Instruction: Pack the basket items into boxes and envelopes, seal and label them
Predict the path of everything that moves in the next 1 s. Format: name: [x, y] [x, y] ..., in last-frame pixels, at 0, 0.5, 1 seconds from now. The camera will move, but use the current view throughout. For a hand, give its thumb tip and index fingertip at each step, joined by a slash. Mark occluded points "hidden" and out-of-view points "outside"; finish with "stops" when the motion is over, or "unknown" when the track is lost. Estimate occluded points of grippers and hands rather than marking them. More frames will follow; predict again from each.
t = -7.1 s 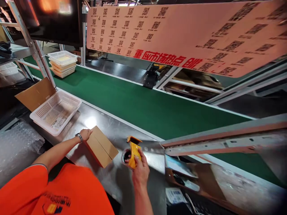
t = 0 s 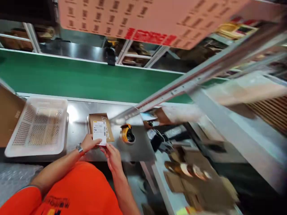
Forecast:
white shipping label: [100, 133] [111, 137] [128, 151]
left hand: [102, 140]/[101, 140] [115, 145]/[112, 145] [130, 161]/[126, 158]
right hand: [105, 142]/[103, 142] [118, 151]/[115, 150] [137, 168]/[130, 165]

